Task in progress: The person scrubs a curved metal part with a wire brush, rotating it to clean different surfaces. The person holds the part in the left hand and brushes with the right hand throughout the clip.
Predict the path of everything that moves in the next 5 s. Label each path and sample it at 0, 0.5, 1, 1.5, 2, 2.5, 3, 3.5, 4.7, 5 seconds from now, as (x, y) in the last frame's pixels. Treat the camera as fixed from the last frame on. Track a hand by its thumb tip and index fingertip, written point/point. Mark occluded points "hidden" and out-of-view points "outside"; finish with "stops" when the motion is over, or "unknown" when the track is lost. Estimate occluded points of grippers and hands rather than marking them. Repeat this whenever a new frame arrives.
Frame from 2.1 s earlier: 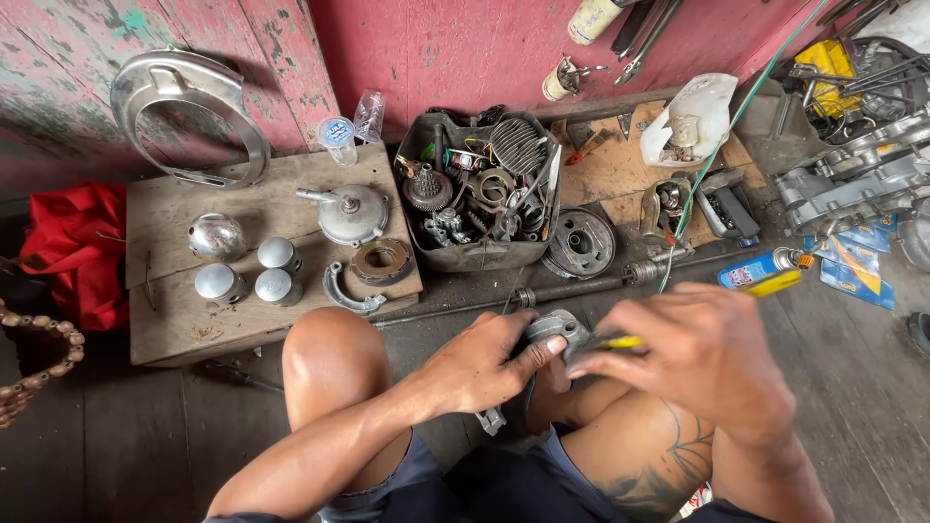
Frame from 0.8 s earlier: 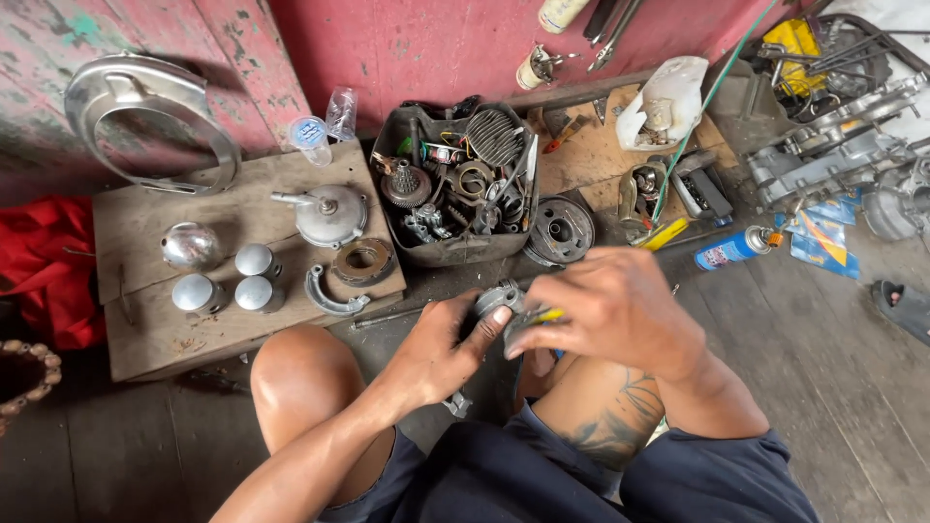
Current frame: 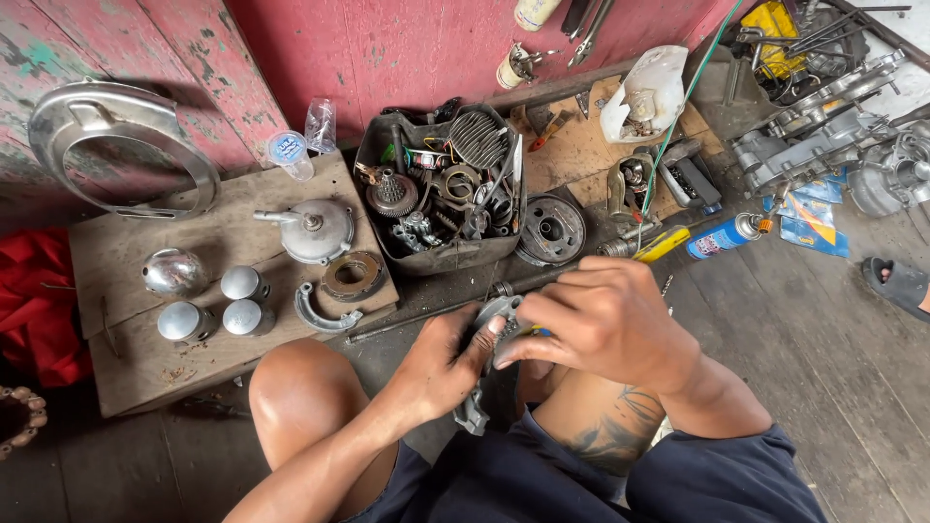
curved metal brake shoe: (480, 349) (492, 358) (483, 353) (488, 356) (508, 376) (526, 448) (542, 502) (543, 477) (541, 414) (520, 353)
yellow-handled wire brush: (543, 328) (592, 296) (586, 297) (565, 326) (615, 341) (602, 427) (691, 476) (697, 448) (617, 428) (613, 348)
left hand: (499, 312)/(492, 347) (502, 317)/(518, 358) (477, 294)/(501, 324) (471, 300)/(490, 345) (495, 326)/(516, 370) (508, 388)/(534, 426) (537, 450)/(536, 480) (548, 436)/(535, 460) (554, 394)/(608, 358) (530, 313)/(536, 337)
right hand: (493, 352)/(539, 325) (534, 309)/(568, 297) (528, 299)/(548, 283) (506, 330)/(522, 320) (559, 330)/(586, 333) (551, 420)/(577, 422) (624, 460)/(657, 460) (614, 429)/(656, 410) (576, 421)/(615, 419) (576, 348)/(612, 334)

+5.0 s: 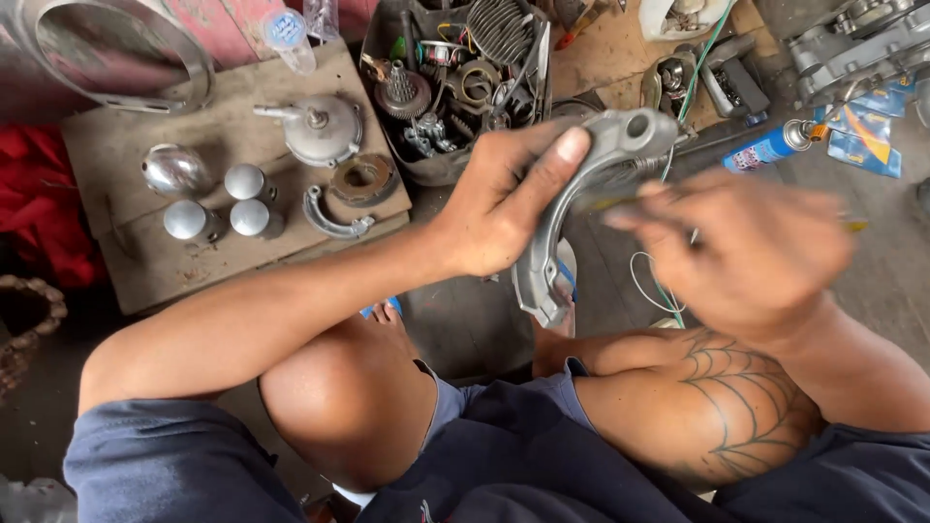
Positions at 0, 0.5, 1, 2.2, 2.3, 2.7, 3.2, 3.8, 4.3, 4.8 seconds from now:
curved metal brake shoe: (559, 200) (563, 169) (556, 155) (562, 181) (569, 175) (617, 89) (565, 172) (578, 162) (597, 182) (605, 184)
yellow-handled wire brush: (661, 211) (700, 141) (638, 154) (652, 152) (661, 149) (722, 110) (684, 161) (701, 169) (695, 201) (673, 225)
left hand: (578, 141)/(577, 188) (569, 97)/(612, 134) (559, 88)/(584, 114) (564, 111)/(581, 146) (569, 105)/(572, 166) outside/(595, 91) (577, 87)/(568, 165) (588, 68)/(556, 158) (617, 101)/(618, 181) (629, 110)/(633, 180)
right hand: (618, 213)/(662, 195) (657, 131)/(706, 126) (599, 161)/(634, 156) (606, 158)/(635, 148) (612, 155)/(645, 143) (659, 128)/(714, 105) (625, 152)/(662, 146) (646, 168)/(683, 157) (639, 195)/(674, 188) (619, 238)/(650, 217)

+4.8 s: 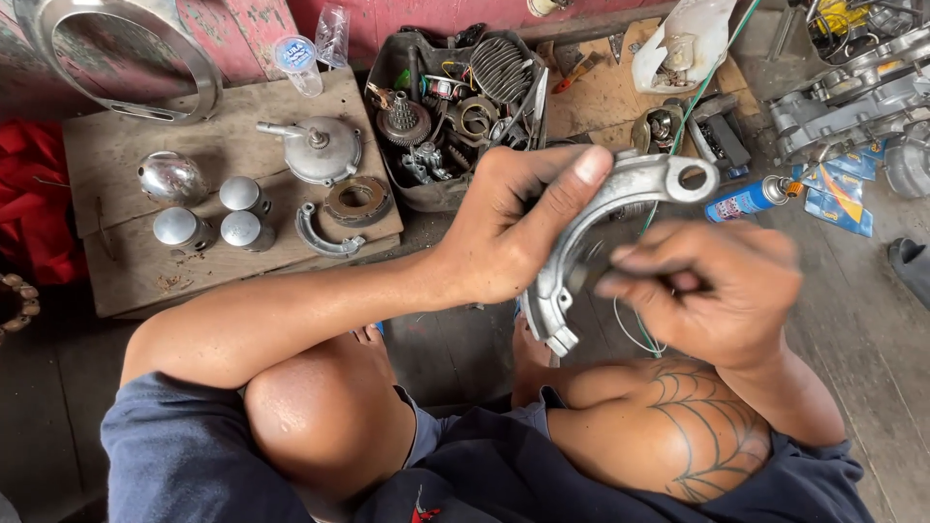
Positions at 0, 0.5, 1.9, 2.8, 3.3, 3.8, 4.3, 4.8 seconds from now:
curved metal brake shoe: (578, 227) (581, 220) (559, 179) (543, 164) (543, 168) (545, 165) (543, 170) (546, 176)
yellow-handled wire brush: (647, 270) (642, 271) (703, 270) (712, 268) (660, 239) (659, 253) (649, 255) (729, 206)
left hand: (600, 161)/(605, 225) (597, 161)/(566, 226) (561, 117)/(550, 178) (525, 111)/(587, 151) (520, 121)/(576, 164) (520, 120)/(567, 161) (520, 125)/(567, 171) (526, 133)/(577, 176)
right hand: (595, 278)/(625, 260) (606, 261)/(635, 253) (674, 270)/(688, 243) (690, 258)/(705, 242) (632, 235)/(639, 239) (627, 250)/(638, 255) (621, 257)/(629, 254) (711, 190)/(739, 179)

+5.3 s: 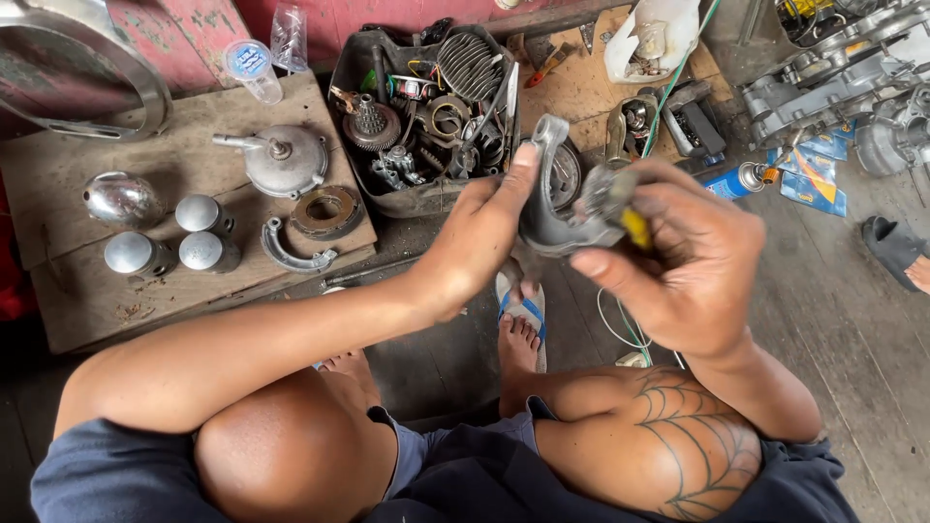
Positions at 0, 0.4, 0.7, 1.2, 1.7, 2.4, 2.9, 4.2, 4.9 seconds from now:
curved metal brake shoe: (538, 200) (585, 271) (566, 239) (591, 241) (572, 231) (566, 224) (580, 222) (556, 293) (549, 273)
yellow-handled wire brush: (634, 224) (653, 238) (681, 212) (707, 220) (722, 260) (705, 282) (718, 243) (660, 294) (712, 266)
left hand: (532, 147)/(545, 250) (623, 338)/(625, 144) (577, 271)/(601, 154) (560, 267)/(596, 190) (582, 250)/(578, 183) (579, 249)/(563, 177) (597, 247)/(573, 186) (560, 323)/(540, 296) (544, 290)/(517, 280)
right hand: (578, 253)/(599, 212) (631, 276)/(609, 233) (674, 230)/(690, 184) (694, 215)/(697, 201) (698, 248)/(701, 242) (671, 263)/(671, 245) (692, 226)/(689, 208) (608, 318)/(623, 296) (621, 261)/(666, 242)

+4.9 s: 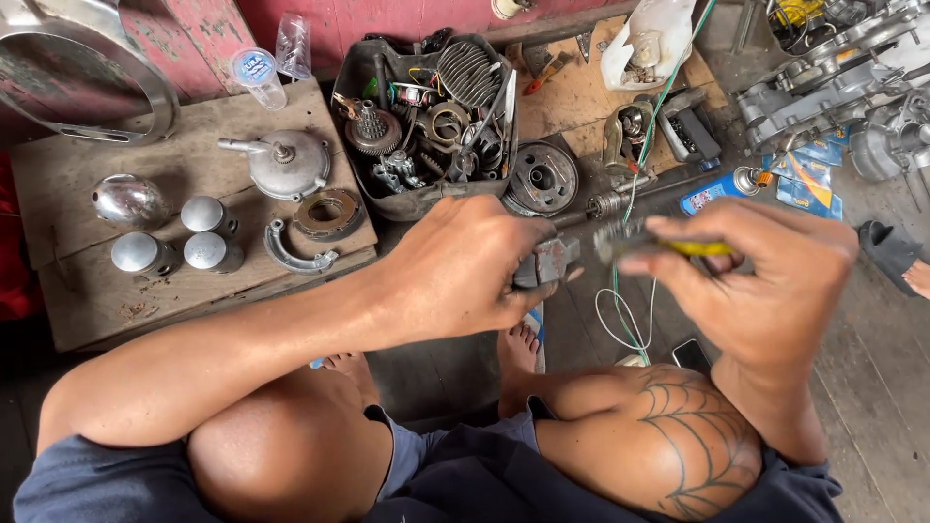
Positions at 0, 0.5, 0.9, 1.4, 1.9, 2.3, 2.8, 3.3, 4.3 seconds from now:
curved metal brake shoe: (541, 261) (547, 279) (531, 261) (525, 254) (529, 266) (530, 270) (532, 262) (526, 277) (534, 281)
yellow-handled wire brush: (695, 248) (684, 237) (642, 262) (659, 240) (638, 262) (624, 275) (650, 258) (627, 277) (625, 275)
left hand: (536, 278)/(510, 268) (524, 294)/(507, 278) (519, 281)/(507, 274) (562, 271)/(508, 267) (516, 285)/(501, 271) (525, 293)/(504, 278) (539, 286)/(516, 266) (514, 300)/(499, 280) (518, 301)/(503, 281)
right hand: (609, 246)/(650, 227) (604, 235)/(638, 234) (564, 277)/(608, 259) (590, 246)/(612, 235) (563, 277)/(592, 260) (554, 298)/(584, 274) (584, 267)/(611, 254) (558, 299)/(593, 276) (560, 284)/(583, 276)

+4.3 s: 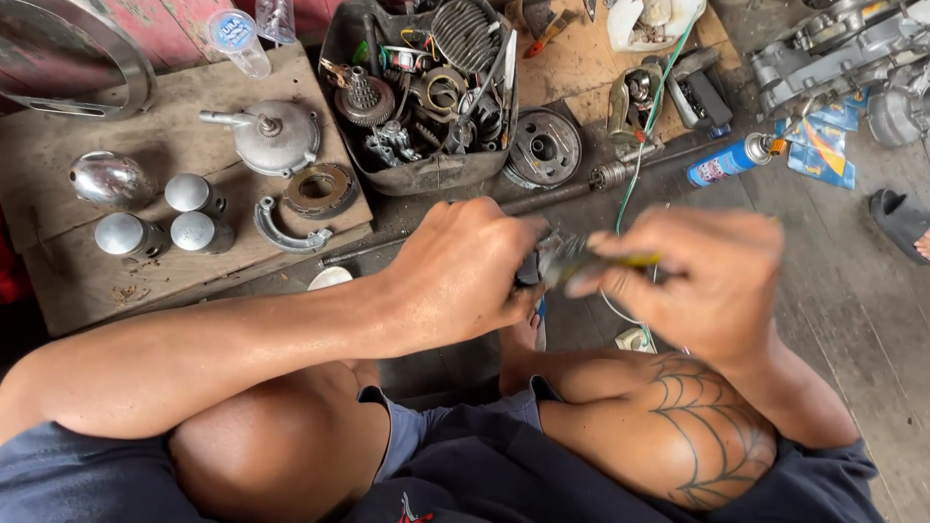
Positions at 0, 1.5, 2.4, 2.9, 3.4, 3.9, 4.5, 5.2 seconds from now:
curved metal brake shoe: (538, 264) (551, 248) (549, 245) (548, 247) (548, 250) (548, 253) (549, 265) (537, 243)
yellow-handled wire brush: (636, 261) (636, 265) (650, 253) (636, 264) (701, 227) (659, 248) (658, 241) (650, 240)
left hand: (520, 286)/(504, 264) (518, 277)/(510, 249) (541, 266)/(518, 243) (535, 271)/(514, 243) (567, 267)/(517, 241) (523, 270)/(508, 247) (572, 289)/(525, 258) (555, 262)/(513, 234)
right hand: (566, 271)/(591, 262) (560, 288)/(594, 255) (581, 262)/(619, 248) (566, 282)/(599, 256) (627, 220)/(662, 207) (582, 256)/(618, 237) (589, 250)/(629, 232) (585, 245)/(613, 225)

